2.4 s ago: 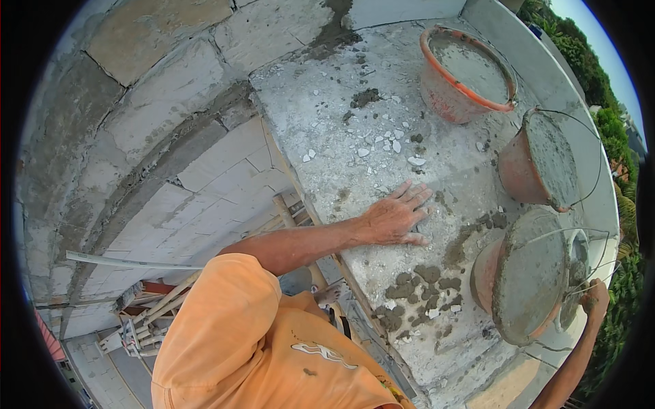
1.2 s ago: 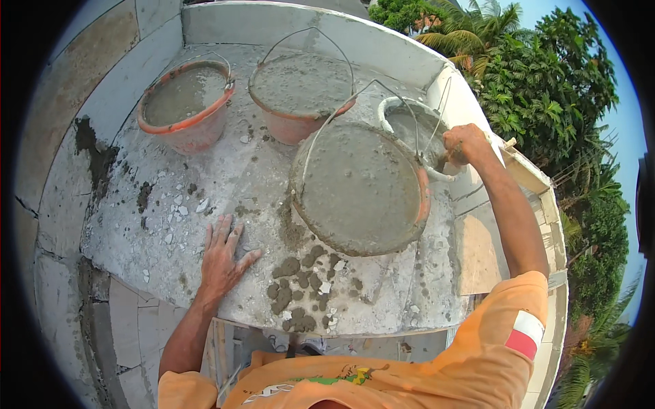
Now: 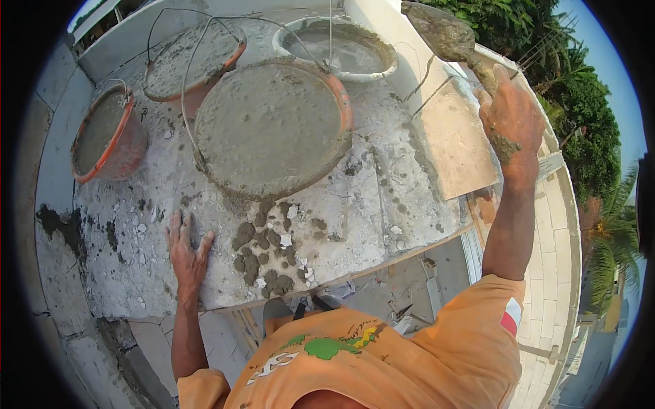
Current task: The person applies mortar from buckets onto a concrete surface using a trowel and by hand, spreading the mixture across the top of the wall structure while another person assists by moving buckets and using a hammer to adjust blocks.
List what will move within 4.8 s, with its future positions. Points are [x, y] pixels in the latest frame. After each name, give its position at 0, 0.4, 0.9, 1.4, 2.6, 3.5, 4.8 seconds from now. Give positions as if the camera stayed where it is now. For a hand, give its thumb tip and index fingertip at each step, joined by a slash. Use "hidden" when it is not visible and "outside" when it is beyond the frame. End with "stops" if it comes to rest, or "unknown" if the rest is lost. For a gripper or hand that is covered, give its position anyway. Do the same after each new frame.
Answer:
mortar-covered trowel with wooden handle: [448, 41] [434, 158] [418, 159] stops
faded red bucket of mortar: [192, 61] [192, 61] [192, 61] [192, 61] [195, 68] [203, 61] [199, 48]
left hand: [211, 235]/[188, 217] [210, 233]/[189, 214] [217, 233]/[191, 214] [173, 218]/[152, 205] [145, 205]/[126, 200] [229, 100]/[187, 103] [206, 99]/[190, 83]
right hand: [479, 98]/[493, 77] [446, 201]/[461, 186] [427, 194]/[448, 176] [382, 81]/[390, 58] [174, 24]/[185, 13] [187, 1]/[189, 2] [233, 58]/[255, 8]

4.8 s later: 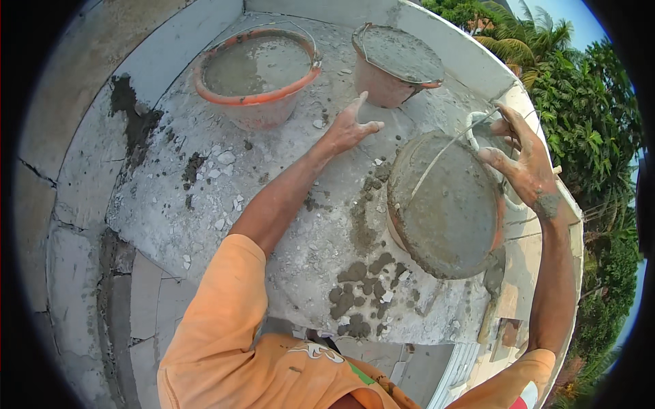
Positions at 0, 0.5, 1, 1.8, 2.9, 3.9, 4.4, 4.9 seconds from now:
large orange bucket of mortar: [445, 206] [454, 224] [449, 225] [385, 230] [262, 198] stops
white bucket with wire handle: [493, 143] [493, 143] [493, 143] [493, 143] [493, 143] [496, 167] [498, 171] [504, 225]
left hand: [389, 127]/[374, 96] [512, 156]/[490, 126] [512, 157]/[494, 161] [469, 130]/[442, 119] [160, 94]/[169, 83] [215, 276]/[191, 264] [236, 269]/[216, 256] [236, 274]/[224, 258]
right hand: [488, 153]/[505, 112] [502, 106]/[499, 109] [518, 125]/[517, 113] [465, 75]/[467, 86] [507, 280]/[515, 277] [539, 132]/[528, 131] [557, 138]/[550, 140] [578, 168]/[575, 161]

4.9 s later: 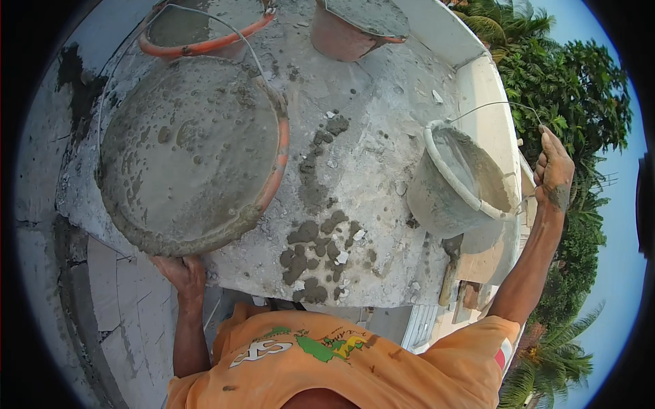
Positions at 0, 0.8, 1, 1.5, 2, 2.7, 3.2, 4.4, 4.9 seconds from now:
white bucket with wire handle: [461, 182] [445, 200] [447, 211] [450, 222] [479, 162] [462, 158] [442, 152] [477, 200] [472, 333]
left hand: [179, 246]/[164, 230] [180, 243]/[167, 227] [179, 243]/[165, 226] [177, 237]/[162, 223] [177, 237]/[162, 224] [184, 244]/[176, 228] [179, 238]/[164, 222] [175, 231]/[162, 214] [173, 230]/[159, 211]
right hand: [544, 134]/[541, 127] [518, 133]/[513, 119] [537, 161]/[536, 147] [549, 201]/[540, 194] [561, 116]/[553, 117] [541, 119]/[534, 117] [534, 112]/[525, 109] [551, 181]/[543, 174] [547, 320]/[550, 308]

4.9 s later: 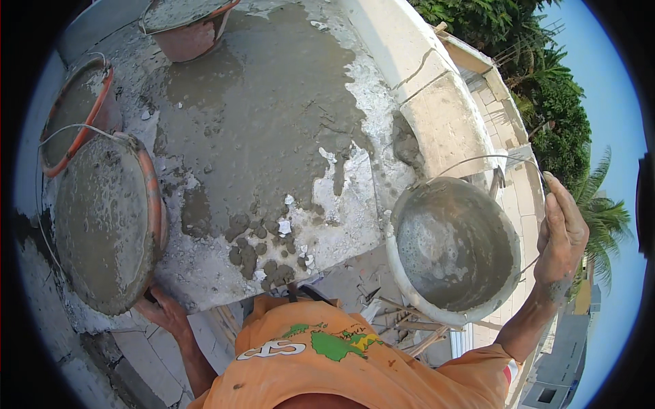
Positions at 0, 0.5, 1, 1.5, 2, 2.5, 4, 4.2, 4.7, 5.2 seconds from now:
white bucket with wire handle: [453, 251] [442, 233] [439, 225] [434, 229] [413, 240] [373, 238] [373, 170] [373, 152] [324, 130] [328, 143]
left hand: [150, 287]/[133, 279] [149, 290]/[132, 284] [154, 291]/[142, 287] [154, 289]/[143, 284] [153, 287]/[140, 282] [155, 291]/[143, 287] [116, 301]/[107, 293] [119, 300]/[110, 291] [121, 298]/[113, 291] [121, 293]/[114, 283]
right hand: [553, 194]/[551, 177] [525, 181]/[521, 164] [560, 182]/[558, 164] [568, 196]/[568, 173] [538, 175]/[531, 152] [496, 148]/[476, 110] [504, 67]/[487, 39] [474, 50]/[460, 31] [434, 42]/[420, 29] [444, 94]/[418, 87]

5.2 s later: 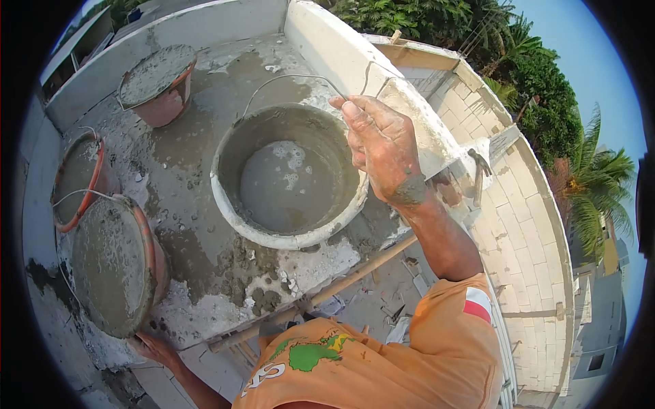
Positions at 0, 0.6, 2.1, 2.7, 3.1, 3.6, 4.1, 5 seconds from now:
mortar-covered trowel with wooden handle: [326, 169] [326, 169] [326, 169] [326, 169] [349, 166] [301, 160] [222, 185] [208, 301]
white bucket with wire handle: [289, 176] [296, 176] [290, 60] stops
left hand: [135, 328]/[129, 321] [135, 326]/[126, 320] [157, 335]/[148, 332] [148, 336]/[141, 332] [142, 332]/[141, 330] [145, 333]/[143, 329] [147, 329]/[143, 324] [154, 335]/[150, 330]
right hand: [350, 106]/[334, 107] [393, 124]/[383, 108] [314, 3]/outside [387, 192]/[403, 184] [394, 184]/[406, 168] [379, 175]/[385, 157] [285, 178]/[283, 165] [319, 315]/[293, 297]

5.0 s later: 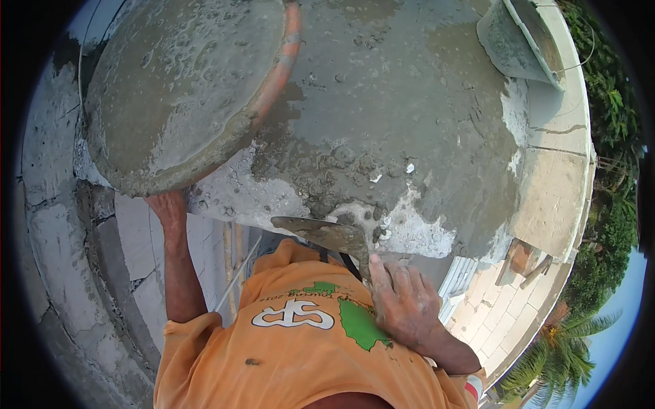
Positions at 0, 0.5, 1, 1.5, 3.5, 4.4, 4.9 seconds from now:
mortar-covered trowel with wooden handle: [333, 236] [441, 210] [450, 200] [466, 188] [402, 63] [440, 54] [415, 98]
large orange bucket of mortar: [189, 87] [189, 87] [189, 87] [189, 87] [184, 71] [211, 46] [281, 24]
left hand: [168, 170]/[167, 161] [171, 170]/[165, 164] [170, 166]/[163, 158] [171, 163]/[164, 151] [83, 119]/[125, 73] [114, 84]/[131, 49] outside
right hand: [387, 286]/[384, 255] [444, 270]/[463, 241] [450, 257]/[469, 227] [464, 236]/[482, 213] [456, 163]/[479, 112] [465, 124]/[484, 94] [442, 154]/[457, 138]

